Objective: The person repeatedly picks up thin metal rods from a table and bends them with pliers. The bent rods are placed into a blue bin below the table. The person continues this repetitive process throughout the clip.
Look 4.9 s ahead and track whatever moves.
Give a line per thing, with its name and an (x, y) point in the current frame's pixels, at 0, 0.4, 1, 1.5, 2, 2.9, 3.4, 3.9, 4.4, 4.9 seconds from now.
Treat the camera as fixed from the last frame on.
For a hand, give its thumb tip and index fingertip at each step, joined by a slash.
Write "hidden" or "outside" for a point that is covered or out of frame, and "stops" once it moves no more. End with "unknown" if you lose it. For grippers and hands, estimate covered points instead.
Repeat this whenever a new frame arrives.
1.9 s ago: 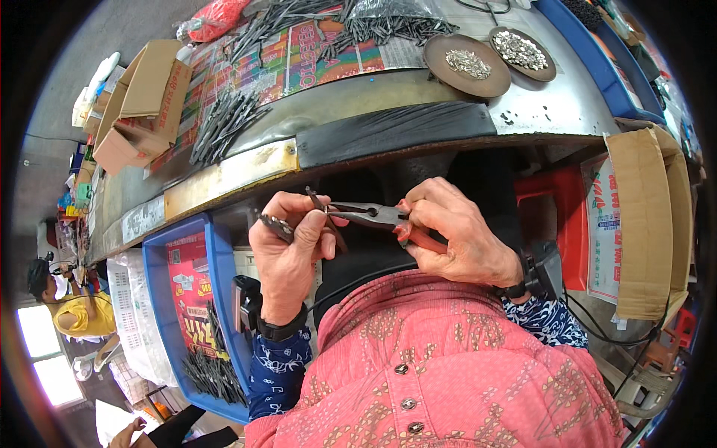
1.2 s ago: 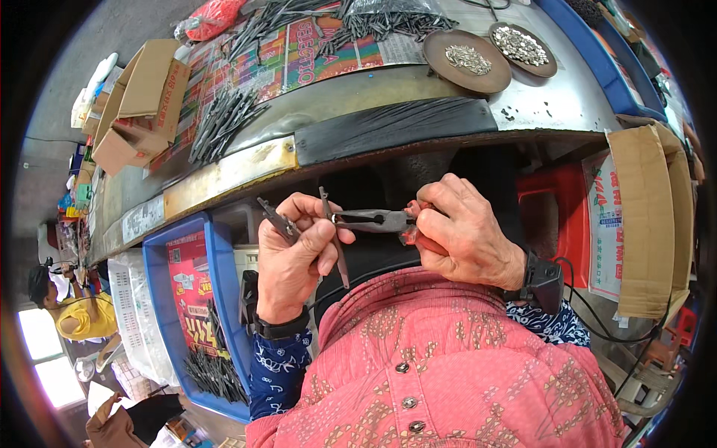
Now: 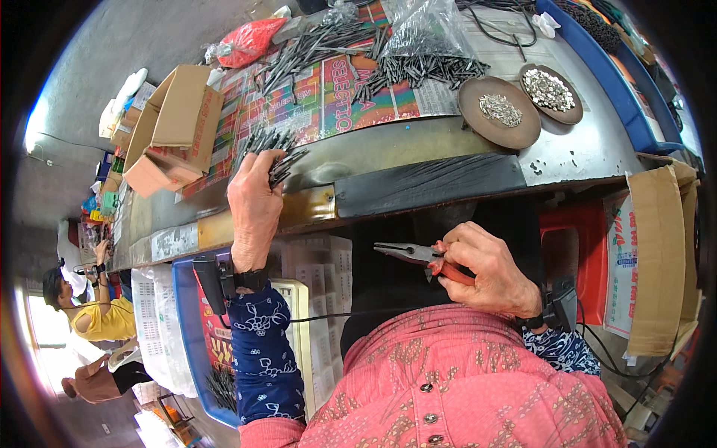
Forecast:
red-handled needle-nose pliers: (426, 256) (425, 255) (433, 261) (429, 270) (428, 275) (431, 277) (429, 258) (431, 254) stops
bunch of thin dark metal rods: (277, 170) (284, 172) (314, 270) (316, 277) (325, 289) (335, 291) (301, 243) (275, 160) (287, 164) (303, 241)
left hand: (280, 176)/(280, 153) (277, 172)/(281, 153) (349, 253)/(355, 246) (351, 269)/(352, 264) (364, 266)/(359, 260) (375, 276)/(367, 266) (307, 224)/(304, 212) (274, 165)/(272, 147) (281, 172)/(277, 151) (337, 224)/(339, 215)
right hand: (446, 274)/(446, 264) (442, 271)/(442, 264) (452, 272)/(456, 264) (451, 282)/(456, 274) (449, 298)/(445, 284) (448, 297)/(447, 286) (449, 286)/(453, 272) (449, 273)/(448, 262) (446, 274)/(449, 263) (450, 263)/(456, 257)

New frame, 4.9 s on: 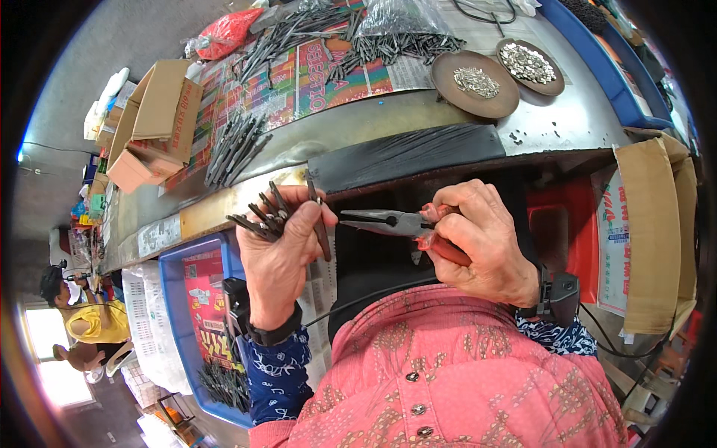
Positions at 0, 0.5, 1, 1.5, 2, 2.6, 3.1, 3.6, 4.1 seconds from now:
red-handled needle-nose pliers: (411, 225) (405, 242) (411, 253) (409, 243) (411, 251) (410, 235) stops
bunch of thin dark metal rods: (276, 220) (283, 247) (306, 270) (292, 254) (305, 264) (295, 236) (247, 165) (259, 154) (239, 164)
left hand: (309, 200)/(312, 191) (317, 238)/(319, 232) (346, 252)/(338, 246) (322, 237)/(326, 233) (349, 256)/(339, 244) (292, 220)/(295, 206) (252, 169)/(246, 147) (244, 163)/(249, 143) (267, 152)/(274, 143)
right hand: (429, 237)/(435, 230) (428, 252)/(434, 247) (431, 274)/(429, 263) (426, 252)/(426, 246) (430, 265)/(427, 255) (432, 264)/(432, 249) (427, 252)/(430, 240) (426, 253)/(425, 242) (429, 254)/(428, 246)

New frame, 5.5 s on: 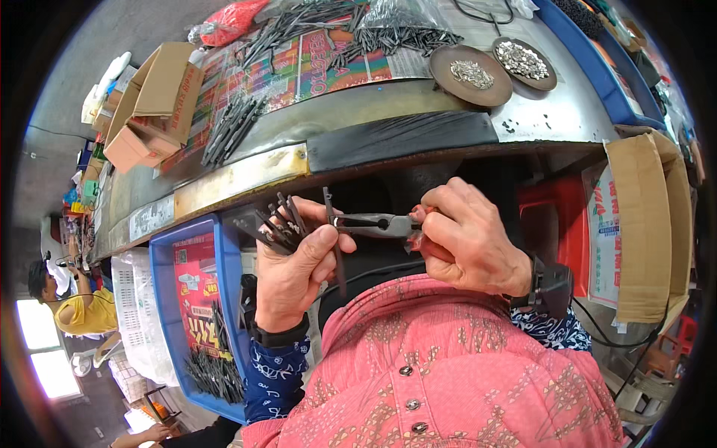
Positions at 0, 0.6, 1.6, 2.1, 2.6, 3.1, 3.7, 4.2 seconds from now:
red-handled needle-nose pliers: (404, 226) (401, 225) (395, 244) (401, 224) (385, 230) (385, 224) (401, 209) (398, 210)
bunch of thin dark metal rods: (285, 228) (280, 232) (305, 260) (189, 278) (203, 306) hidden hidden hidden
left hand: (329, 224)/(326, 218) (315, 219)/(320, 217) (331, 238)/(324, 223) (199, 271)/(197, 269) (210, 300)/(197, 305) (199, 295)/(188, 290) (226, 139)/(225, 132) (230, 131)/(227, 128)
right hand: (425, 239)/(424, 232) (417, 233)/(423, 227) (422, 272)/(421, 252) (424, 252)/(422, 236) (413, 255)/(404, 241) (413, 249)/(404, 233) (425, 237)/(428, 222) (415, 234)/(419, 220)

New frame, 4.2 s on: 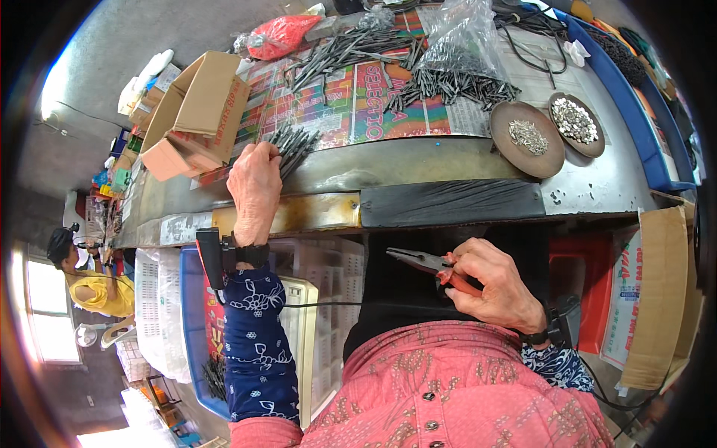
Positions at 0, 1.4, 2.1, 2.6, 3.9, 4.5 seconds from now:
red-handled needle-nose pliers: (439, 265) (445, 274) (446, 284) (447, 285) (442, 296) (444, 271)
bunch of thin dark metal rods: hidden (375, 279) (379, 290) (383, 295) (384, 276) (293, 191)
left hand: (276, 156)/(273, 153) (361, 258)/(371, 254) (367, 271)/(374, 265) (376, 277)/(380, 271) (388, 288)/(380, 281) (315, 189)/(307, 174)
right hand: (452, 290)/(458, 278) (462, 291)/(470, 283) (463, 294)/(472, 293) (464, 297)/(469, 293) (456, 315)/(452, 304) (458, 294)/(465, 284)

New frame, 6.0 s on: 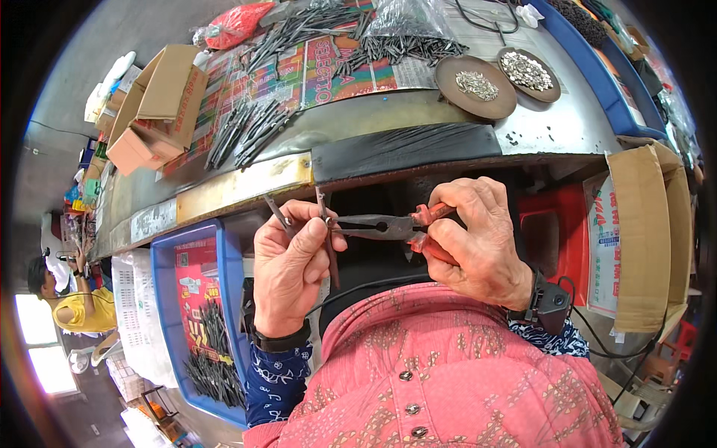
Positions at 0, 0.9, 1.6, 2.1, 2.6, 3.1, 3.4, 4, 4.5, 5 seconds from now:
red-handled needle-nose pliers: (406, 228) (404, 239) (406, 236) (409, 253) (408, 226) (402, 227) (406, 224) (413, 213) (409, 228) (407, 248)
bunch of thin dark metal rods: (310, 227) (309, 242) (321, 239) (330, 266) (259, 151) (267, 130) (273, 135) (293, 209) (299, 229) (305, 262)
left hand: (313, 217)/(321, 212) (334, 231)/(328, 223) (330, 230)/(331, 227) (348, 243)/(346, 233) (268, 151)/(267, 144) (261, 136)/(261, 124) (269, 135)/(269, 119) (322, 195)/(323, 186) (325, 223)/(325, 219) (341, 236)/(334, 231)
right hand: (428, 242)/(434, 233) (421, 260)/(419, 248) (425, 249)/(428, 239) (428, 276)/(422, 261) (428, 244)/(426, 234) (420, 242)/(417, 232) (423, 240)/(424, 230) (433, 229)/(435, 215) (433, 243)/(438, 233) (427, 271)/(425, 259)

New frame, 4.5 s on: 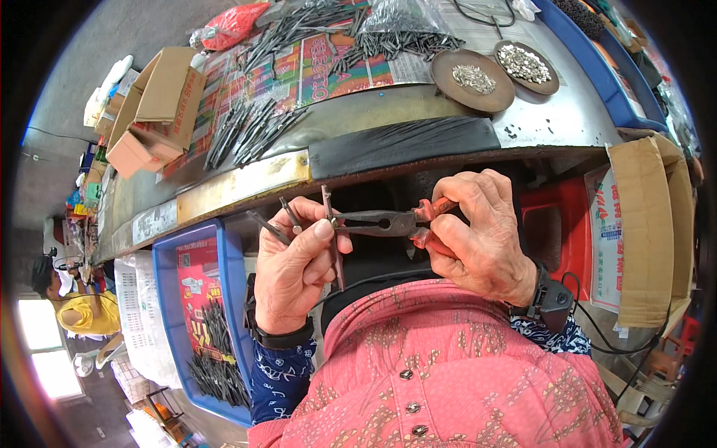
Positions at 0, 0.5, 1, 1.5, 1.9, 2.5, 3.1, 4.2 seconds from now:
red-handled needle-nose pliers: (408, 224) (407, 244) (403, 228) (407, 229) (406, 232) (405, 242) (414, 216) (416, 206)
bunch of thin dark metal rods: (297, 226) (304, 260) (299, 232) (305, 233) (308, 233) (310, 250) (295, 195) (274, 159)
left hand: (323, 220)/(323, 216) (339, 233)/(332, 228) (318, 222)/(324, 221) (325, 225)/(330, 224) (326, 225)/(331, 224) (344, 238)/(338, 229) (311, 180)/(306, 170) (298, 149)/(292, 141)
right hand: (432, 239)/(437, 229) (427, 267)/(425, 255) (421, 239)/(427, 231) (423, 239)/(434, 237) (424, 239)/(433, 237) (419, 259)/(419, 247) (432, 243)/(434, 232) (428, 226)/(433, 215)

